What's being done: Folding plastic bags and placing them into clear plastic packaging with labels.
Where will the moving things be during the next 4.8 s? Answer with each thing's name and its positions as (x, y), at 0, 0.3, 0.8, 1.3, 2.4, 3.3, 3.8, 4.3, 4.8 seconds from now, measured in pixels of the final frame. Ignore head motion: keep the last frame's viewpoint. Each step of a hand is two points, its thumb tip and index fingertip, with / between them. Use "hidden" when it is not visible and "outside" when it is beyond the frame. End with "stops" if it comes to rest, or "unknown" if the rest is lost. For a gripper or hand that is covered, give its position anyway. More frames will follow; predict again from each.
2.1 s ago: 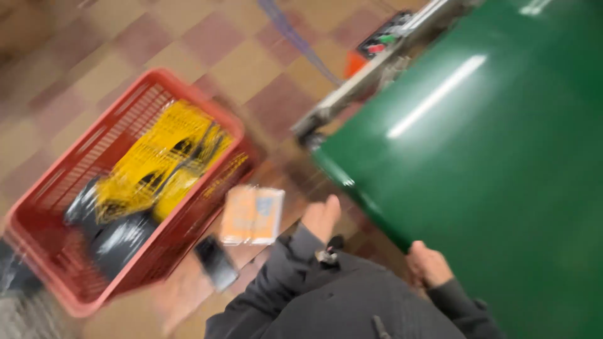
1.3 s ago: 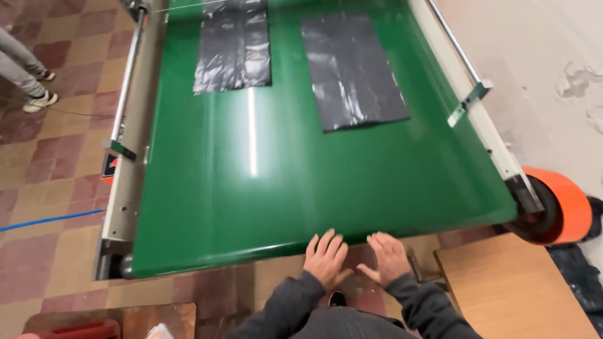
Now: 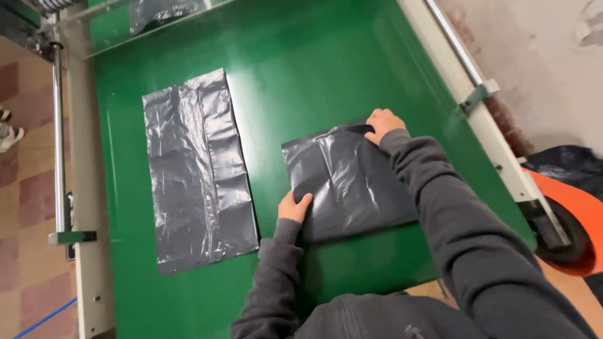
black plastic bag: (351, 184) (350, 184) (353, 194) (375, 211) (398, 213) (423, 194) stops
black plastic bag: (200, 171) (200, 171) (200, 171) (200, 171) (200, 171) (244, 161) (273, 211) (288, 199) (285, 202)
left hand: (313, 197)/(303, 198) (307, 199)/(298, 192) (284, 188)/(316, 180) (350, 217)/(345, 193) (375, 214)/(363, 217) (281, 245)/(259, 230) (247, 314)/(245, 310) (214, 190)/(211, 191) (254, 190)/(255, 186)
right hand: (367, 136)/(370, 127) (366, 145)/(371, 124) (393, 181)/(385, 182) (350, 223)/(353, 200) (408, 216)/(407, 219) (269, 228)/(276, 222) (341, 282)/(327, 276) (288, 156)/(293, 146) (282, 154)/(284, 149)

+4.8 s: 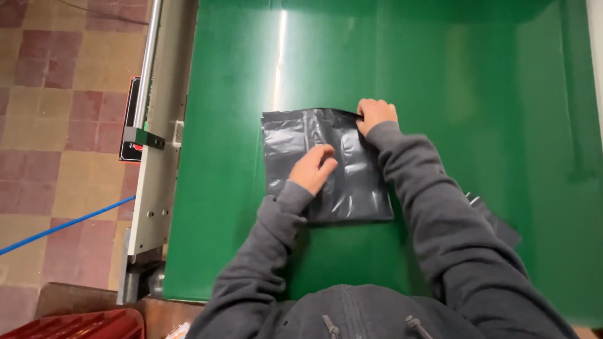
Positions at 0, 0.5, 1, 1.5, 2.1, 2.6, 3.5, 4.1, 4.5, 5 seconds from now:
black plastic bag: (325, 167) (329, 187) (336, 184) (356, 204) (360, 212) (372, 204) (374, 259) (356, 255) (337, 257) (332, 263)
clear packaging sleeve with yellow label: outside outside outside outside outside outside (247, 249) (311, 211) (306, 217) (313, 223)
left hand: (327, 155)/(327, 150) (268, 182)/(265, 174) (332, 229)/(316, 195) (332, 208)/(340, 224) (341, 203)/(326, 199) (238, 326)/(241, 323) (277, 260)/(277, 258) (337, 236)/(329, 222) (332, 239)/(336, 234) (298, 257)/(297, 261)
right hand: (358, 123)/(363, 118) (377, 210)/(375, 203) (357, 192)/(371, 160) (350, 247)/(348, 243) (389, 222)/(397, 213) (363, 206)/(360, 198) (383, 243)/(383, 242) (372, 249)/(371, 241) (339, 244)/(345, 235) (359, 245)/(359, 237)

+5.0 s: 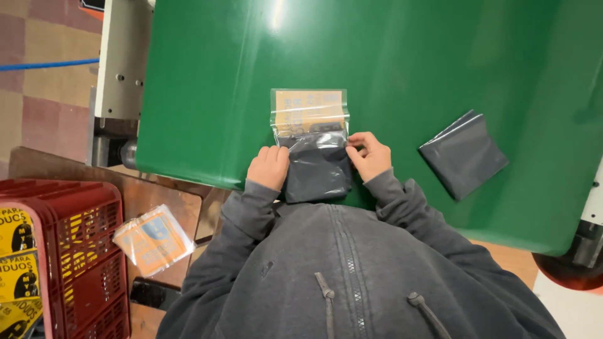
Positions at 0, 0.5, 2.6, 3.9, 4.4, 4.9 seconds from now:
black plastic bag: (464, 154) (464, 154) (436, 163) (382, 184) (381, 189) (387, 191)
black plastic bag: (318, 166) (317, 165) (184, 167) stops
clear packaging sleeve with yellow label: (309, 115) (309, 118) (185, 168) stops
clear packaging sleeve with yellow label: (154, 240) (154, 240) (253, 147) (318, 132) (318, 128) (316, 127)
left hand: (285, 151)/(283, 156) (285, 155)/(286, 157) (286, 166)/(286, 163) (339, 151)/(337, 150) (342, 158)/(343, 137) (333, 153)/(328, 148)
right hand: (350, 150)/(352, 141) (337, 139)/(340, 138) (445, 167)/(463, 164) (387, 188)/(391, 180) (383, 193)/(390, 176) (394, 195)/(395, 181)

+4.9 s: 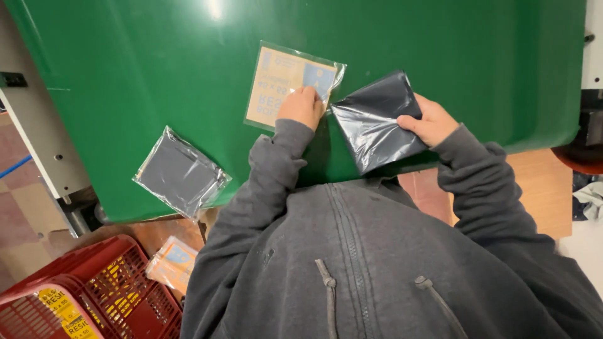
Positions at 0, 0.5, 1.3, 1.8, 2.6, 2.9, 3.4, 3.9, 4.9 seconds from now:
black plastic bag: (379, 121) (367, 121) (347, 137) (327, 142) (319, 132) (331, 160) (303, 179) (197, 154) (169, 155)
clear packaging sleeve with yellow label: (181, 174) (181, 174) (181, 174) (181, 174) (181, 174) (181, 174) (181, 174) (181, 174) (180, 146)
clear packaging sleeve with yellow label: (293, 88) (296, 86) (295, 87) (292, 78) (290, 72) (302, 113) (284, 192) (186, 161) (149, 168)
left hand: (321, 107)/(314, 104) (328, 103)/(320, 98) (342, 110)/(334, 84) (334, 98)/(337, 91) (278, 125)/(274, 131) (294, 163)/(291, 169) (267, 205)/(263, 210) (192, 199)/(186, 200) (207, 182)/(172, 178)
right hand: (396, 123)/(394, 109) (380, 124)/(380, 109) (354, 133)/(355, 116) (335, 124)/(337, 115) (348, 99)/(345, 101) (364, 132)/(368, 143) (360, 155)/(358, 160) (251, 149)/(260, 149) (193, 179)/(208, 186)

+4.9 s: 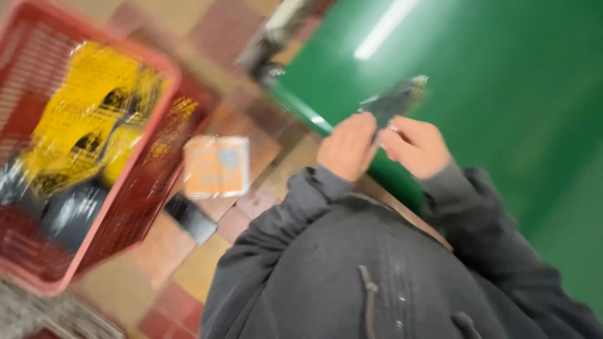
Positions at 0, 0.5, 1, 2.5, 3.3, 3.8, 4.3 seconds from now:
clear packaging sleeve with yellow label: (388, 105) (132, 172) hidden hidden hidden hidden hidden
clear packaging sleeve with yellow label: (390, 104) (110, 182) (33, 164) hidden hidden hidden hidden
left hand: (377, 147)/(369, 121) (95, 211)/(116, 203) (178, 167)/(177, 168) (507, 238)/(528, 237) outside/(587, 64) outside (579, 59)/(596, 82)
right hand: (381, 137)/(386, 153) (306, 163)/(310, 176) (358, 160)/(366, 181) (547, 278)/(580, 271) outside outside outside

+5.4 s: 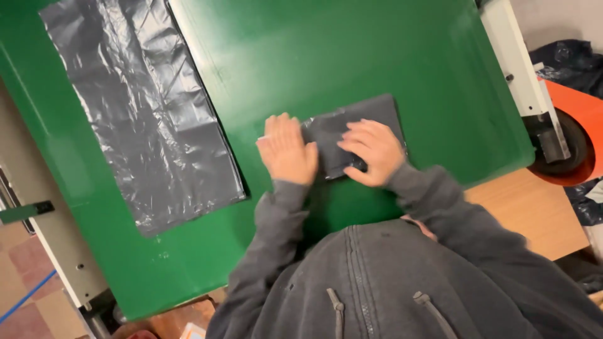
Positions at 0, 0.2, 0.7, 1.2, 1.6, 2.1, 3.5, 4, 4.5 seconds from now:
black plastic bag: (337, 141) (331, 146) (326, 182) (336, 178) (303, 207) stops
black plastic bag: (143, 108) (143, 108) (143, 108) (143, 108) (142, 111) (173, 103) (248, 140) (267, 160) (270, 158)
left hand: (311, 143)/(295, 121) (326, 161)/(310, 129) (313, 208)/(309, 199) (312, 158)/(304, 158) (219, 219)/(175, 199) (192, 209)/(184, 203) (157, 159)/(176, 149) (189, 198)/(169, 187) (241, 201)/(204, 185)
right hand: (338, 165)/(340, 140) (312, 148)/(319, 108) (316, 207)/(306, 189) (361, 158)/(364, 146) (232, 219)/(206, 195) (210, 202)/(199, 187) (213, 120)/(211, 117) (272, 194)/(262, 192) (244, 186)/(238, 152)

